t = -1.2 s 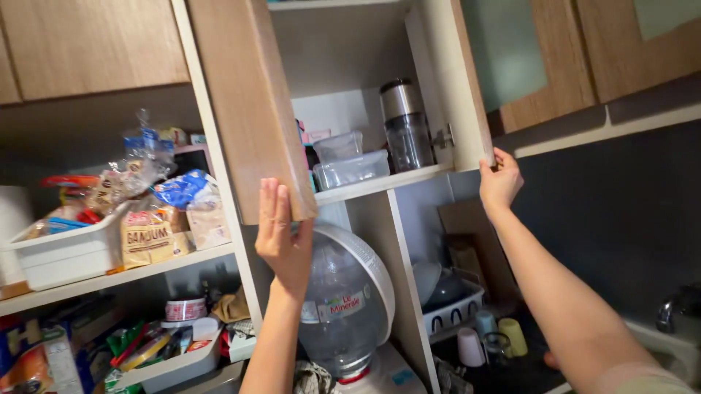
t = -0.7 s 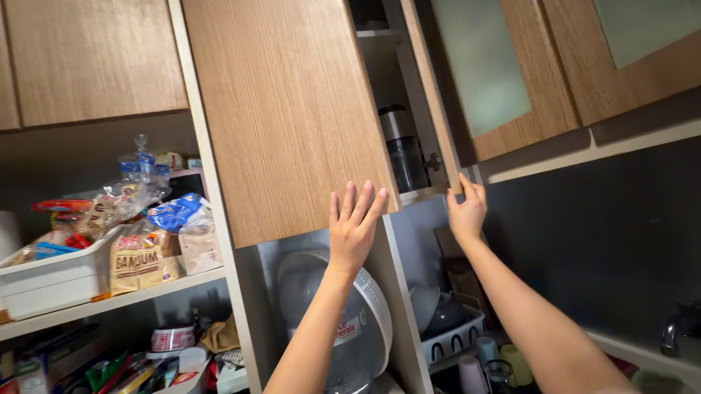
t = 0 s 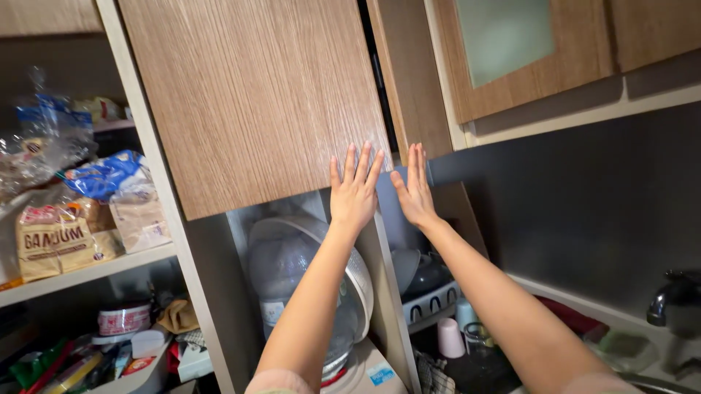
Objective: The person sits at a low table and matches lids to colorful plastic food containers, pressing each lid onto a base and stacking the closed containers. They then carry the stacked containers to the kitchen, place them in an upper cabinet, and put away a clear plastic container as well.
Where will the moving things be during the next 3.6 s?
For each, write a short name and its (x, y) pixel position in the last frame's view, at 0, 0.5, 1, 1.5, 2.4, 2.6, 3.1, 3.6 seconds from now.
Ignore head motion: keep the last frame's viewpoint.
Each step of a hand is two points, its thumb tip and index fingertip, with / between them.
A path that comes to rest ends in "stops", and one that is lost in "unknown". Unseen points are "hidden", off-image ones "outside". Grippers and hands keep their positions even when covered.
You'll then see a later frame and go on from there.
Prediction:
wide wooden cabinet door: (259, 101) (260, 130) (264, 154) (264, 154) hidden hidden hidden hidden
narrow wooden cabinet door: (411, 80) (413, 106) (412, 123) (406, 130) hidden hidden hidden hidden
left hand: (369, 187)/(380, 150) (374, 186)/(379, 154) (377, 191)/(375, 156) (366, 198)/(339, 157) outside outside outside unknown
right hand: (394, 174)/(415, 146) (378, 186)/(406, 152) (380, 184)/(399, 154) (362, 201)/(385, 154) outside outside outside unknown

